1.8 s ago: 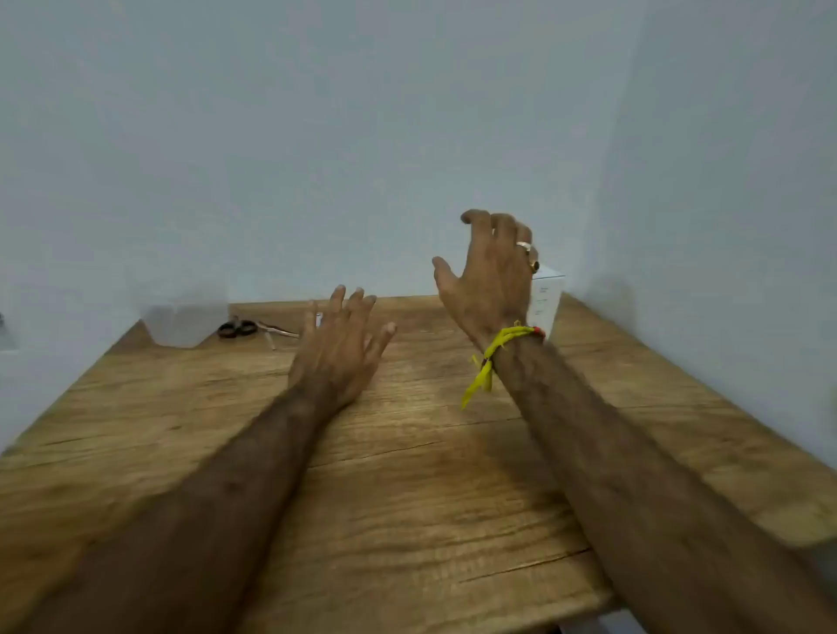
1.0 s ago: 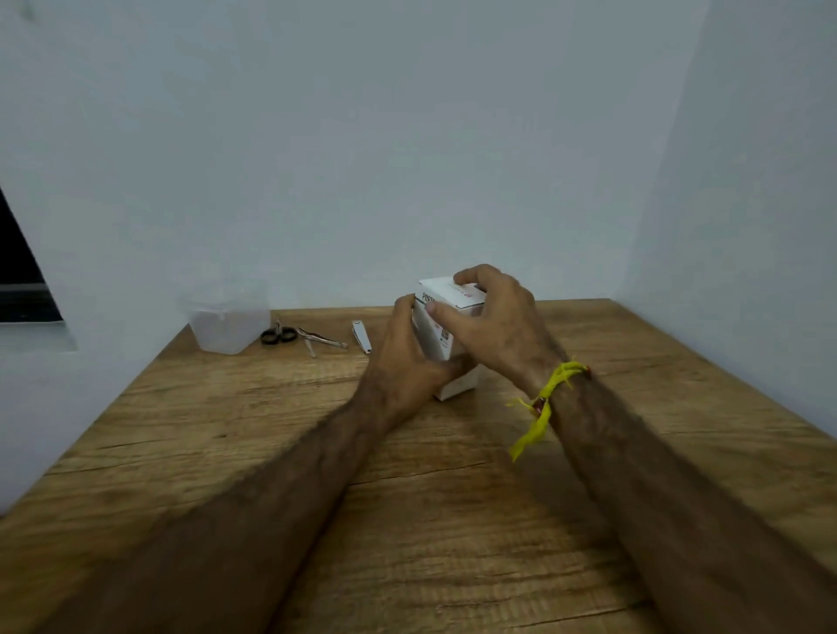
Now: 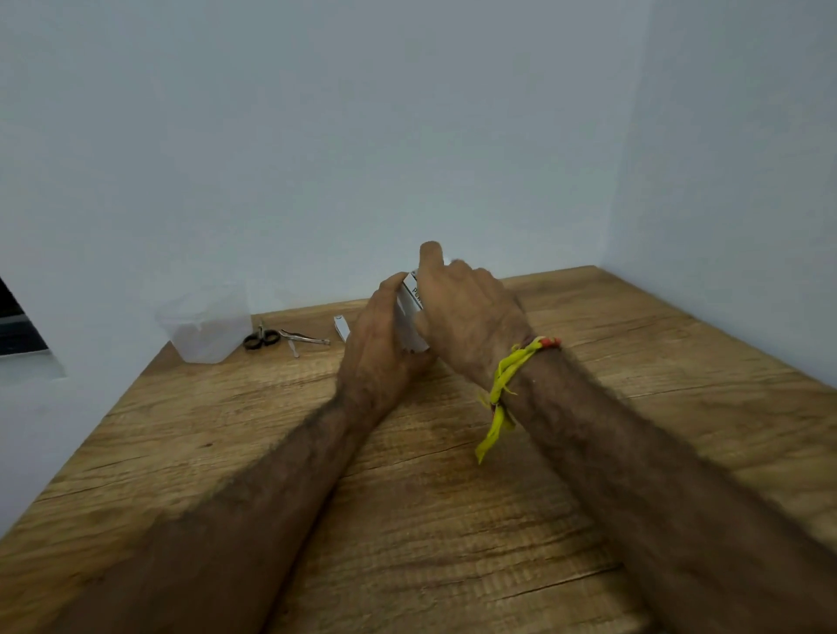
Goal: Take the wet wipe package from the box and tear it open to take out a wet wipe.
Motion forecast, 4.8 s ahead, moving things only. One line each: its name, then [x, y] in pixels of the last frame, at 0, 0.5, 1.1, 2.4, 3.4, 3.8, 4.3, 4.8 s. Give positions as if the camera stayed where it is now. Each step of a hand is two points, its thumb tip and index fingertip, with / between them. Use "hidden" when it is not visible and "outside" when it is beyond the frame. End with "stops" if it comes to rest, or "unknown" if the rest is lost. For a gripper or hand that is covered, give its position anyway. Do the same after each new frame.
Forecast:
white cardboard box: [412, 314] [429, 303] [419, 313] [439, 311] [427, 306] [435, 311] [416, 296] [420, 282]
green and orange wet wipe packet: hidden hidden hidden hidden hidden hidden [436, 284] [464, 240]
left hand: [449, 341]/[405, 275] [440, 344]/[407, 265] [427, 344]/[412, 264] [409, 335]/[459, 264] [431, 336]/[425, 267] [429, 336]/[439, 270] [422, 332]/[411, 256] [433, 330]/[395, 238]
right hand: [431, 296]/[430, 263] [506, 255]/[462, 229] [451, 261]/[420, 270] [452, 312]/[442, 313] [449, 311]/[418, 299] [441, 312]/[431, 305] [449, 276]/[443, 272] [477, 226]/[476, 203]

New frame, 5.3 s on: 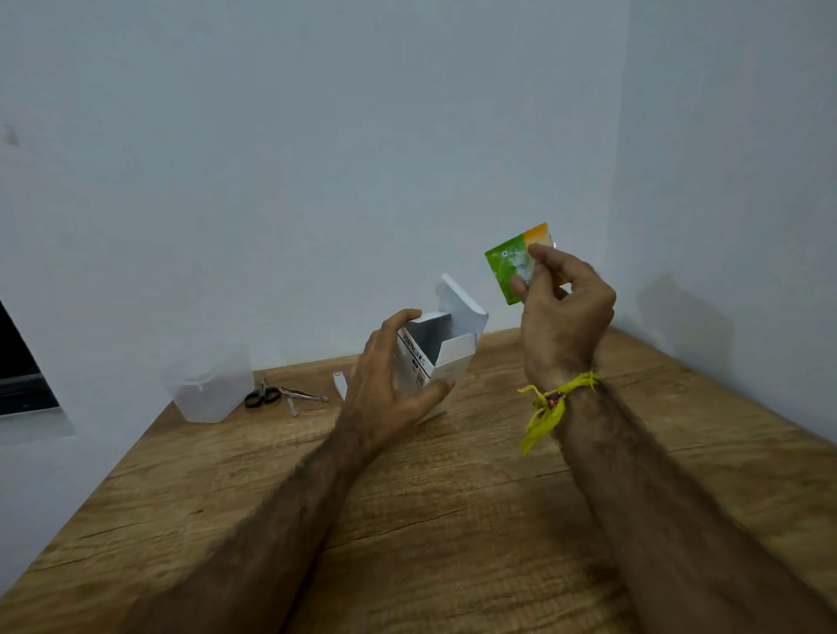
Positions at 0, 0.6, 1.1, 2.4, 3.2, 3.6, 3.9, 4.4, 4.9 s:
white cardboard box: [432, 359] [453, 380] [455, 381] [456, 376] [474, 359] [511, 339] stops
green and orange wet wipe packet: [521, 263] [490, 315] [464, 296] [461, 297] [504, 302] [539, 289] [553, 276] [390, 361] [373, 401]
left hand: [452, 381]/[420, 313] [442, 339]/[438, 331] [463, 347]/[427, 322] [468, 363]/[425, 318] [474, 381]/[412, 312] [417, 391]/[391, 340] [405, 382]/[389, 344] [426, 406]/[358, 330] [413, 416]/[382, 380]
right hand: [538, 271]/[535, 251] [486, 290]/[481, 316] [446, 302]/[439, 305] [435, 315]/[441, 310] [455, 328]/[508, 311] [488, 312]/[545, 297] [492, 296]/[554, 274] [396, 370]/[390, 330] [374, 382]/[360, 376]

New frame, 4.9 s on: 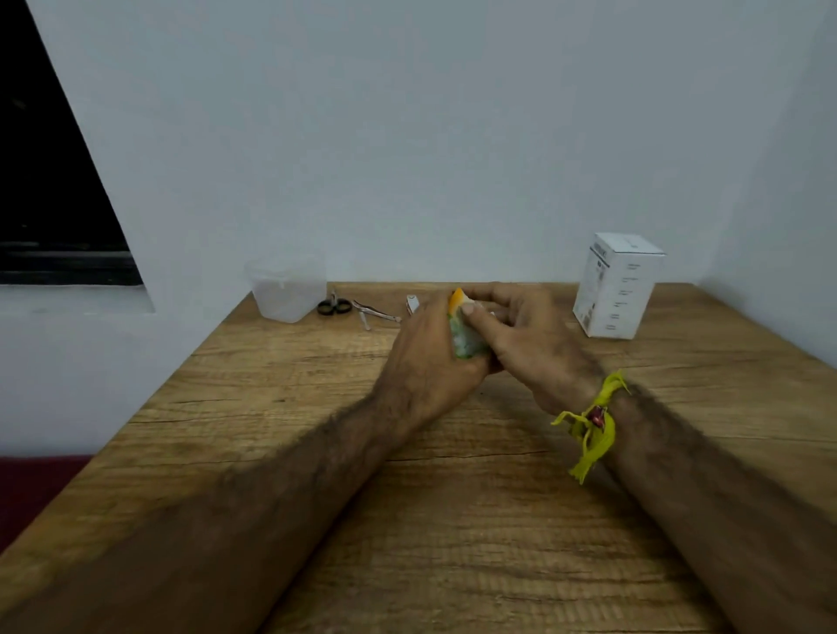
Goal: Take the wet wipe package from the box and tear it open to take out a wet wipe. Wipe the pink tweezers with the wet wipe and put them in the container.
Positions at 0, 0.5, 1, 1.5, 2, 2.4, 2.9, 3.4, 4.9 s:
green and orange wet wipe packet: [463, 325] [460, 322] [470, 326] [472, 333] [468, 323] [460, 327] [457, 321] [458, 319] [271, 344]
small white wet wipe: hidden hidden hidden hidden hidden hidden [476, 315] [511, 273] [473, 274]
left hand: [505, 348]/[475, 305] [489, 344]/[459, 302] [494, 357]/[471, 303] [483, 357]/[473, 306] [478, 356]/[482, 304] [494, 353]/[482, 303] [476, 344]/[470, 291] [474, 328]/[453, 306] [362, 295]/[347, 288]
right hand: [469, 305]/[453, 297] [466, 312]/[466, 303] [474, 296]/[473, 306] [486, 318]/[487, 306] [481, 318]/[473, 318] [461, 321]/[460, 353] [461, 319]/[462, 331] [506, 268]/[498, 277] [479, 271]/[480, 282]

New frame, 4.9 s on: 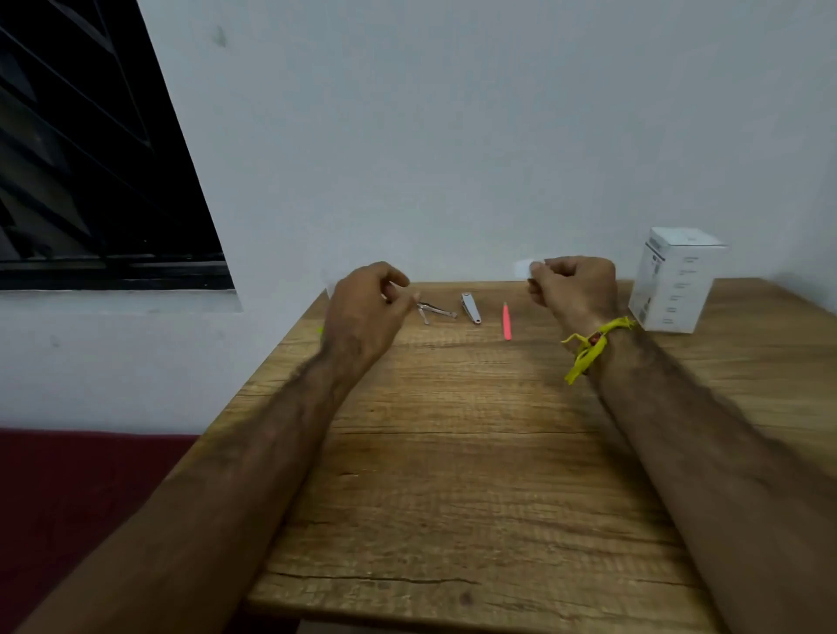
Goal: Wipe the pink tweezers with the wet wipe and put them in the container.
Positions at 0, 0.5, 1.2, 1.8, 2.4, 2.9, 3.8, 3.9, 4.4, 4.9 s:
small white wet wipe: [527, 269] [565, 278] [546, 288] [519, 284] [494, 296] [493, 316] [494, 309] [493, 302] [513, 289] [503, 292]
pink tweezers: [506, 322] [506, 322] [519, 312] [481, 305] [472, 302] [468, 310] [472, 316] [470, 312] [481, 311] [494, 316]
left hand: [425, 290]/[411, 284] [464, 307]/[463, 305] [519, 314]/[499, 311] [491, 311]/[476, 300] [494, 299]/[492, 300] [484, 309]/[484, 310] [484, 310]/[485, 313] [482, 306]/[483, 309] [487, 317]/[486, 293] [506, 326]/[509, 301]
right hand: [532, 266]/[534, 276] [575, 270]/[574, 273] [551, 280]/[552, 285] [517, 292]/[522, 284] [495, 298]/[495, 294] [496, 317]/[495, 306] [511, 311]/[493, 298] [516, 292]/[504, 285] [512, 291]/[514, 291] [502, 289]/[504, 295]

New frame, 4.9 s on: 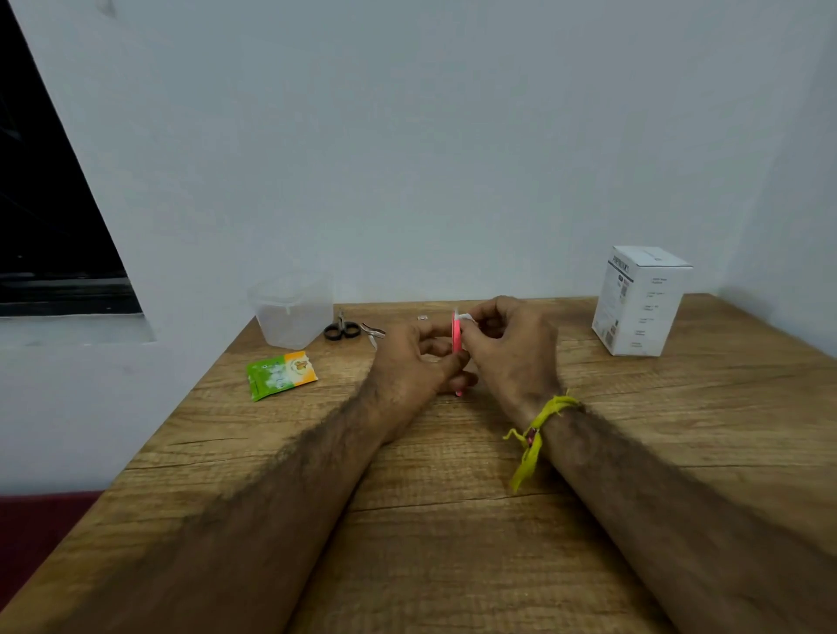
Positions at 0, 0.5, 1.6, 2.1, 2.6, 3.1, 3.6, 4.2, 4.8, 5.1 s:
small white wet wipe: [466, 320] [468, 310] [461, 315] [460, 317] [456, 320] [457, 325] [460, 328] [456, 335] stops
left hand: [470, 360]/[473, 330] [469, 345]/[466, 333] [463, 348]/[462, 335] [455, 343]/[459, 335] [453, 342]/[459, 337] [457, 345]/[463, 340] [457, 344]/[467, 341] [453, 346]/[459, 341] [448, 340]/[452, 333] [447, 338]/[444, 330]
right hand: [464, 316]/[467, 324] [472, 307]/[468, 309] [460, 315]/[455, 320] [465, 318]/[462, 317] [460, 322]/[457, 322] [467, 327]/[463, 323] [469, 333]/[463, 327] [464, 336]/[459, 330] stops

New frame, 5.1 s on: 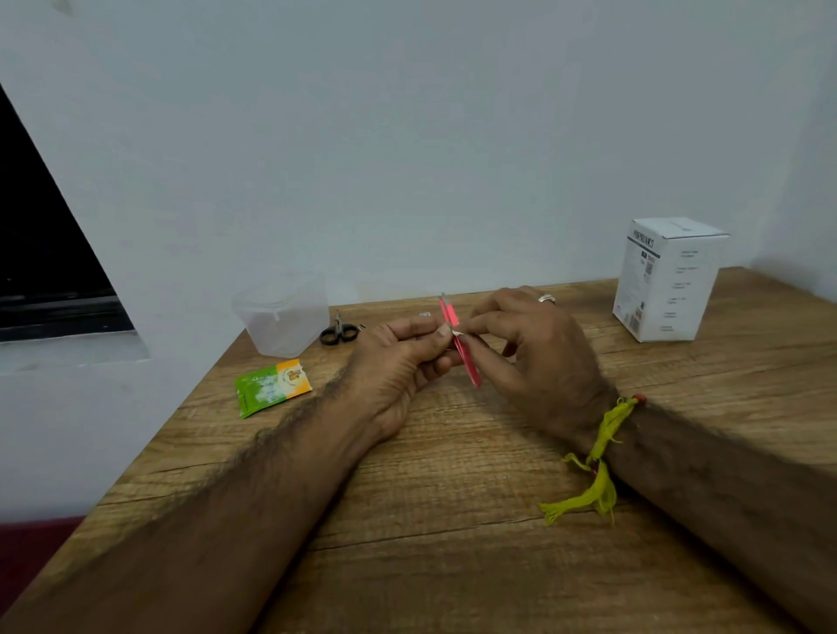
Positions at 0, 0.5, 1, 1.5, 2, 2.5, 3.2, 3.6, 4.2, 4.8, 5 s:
small white wet wipe: [456, 332] [453, 342] [451, 348] [455, 345] [454, 352] [455, 356] [467, 340] [465, 342] [483, 325] [459, 353] [459, 354]
pink tweezers: [460, 340] [453, 337] [449, 332] [443, 329] [438, 322] [430, 319] [432, 319] [437, 319] [441, 323] [430, 322] [429, 322]
left hand: [451, 335]/[448, 326] [446, 332]/[446, 326] [441, 330]/[446, 323] [436, 327]/[443, 323] [431, 322]/[436, 319] [423, 319]/[428, 314] [422, 318]/[427, 313] [422, 314]/[420, 303] [426, 314]/[424, 311] [412, 317]/[418, 309] [410, 317]/[414, 308]
right hand: [464, 336]/[460, 331] [459, 345]/[455, 341] [458, 350]/[452, 346] [459, 352]/[450, 346] [461, 358]/[451, 356] [465, 358]/[454, 352] [468, 338]/[466, 344] [460, 343]/[462, 343] [482, 325]/[479, 328] [462, 358]/[443, 349] [463, 359]/[448, 352]

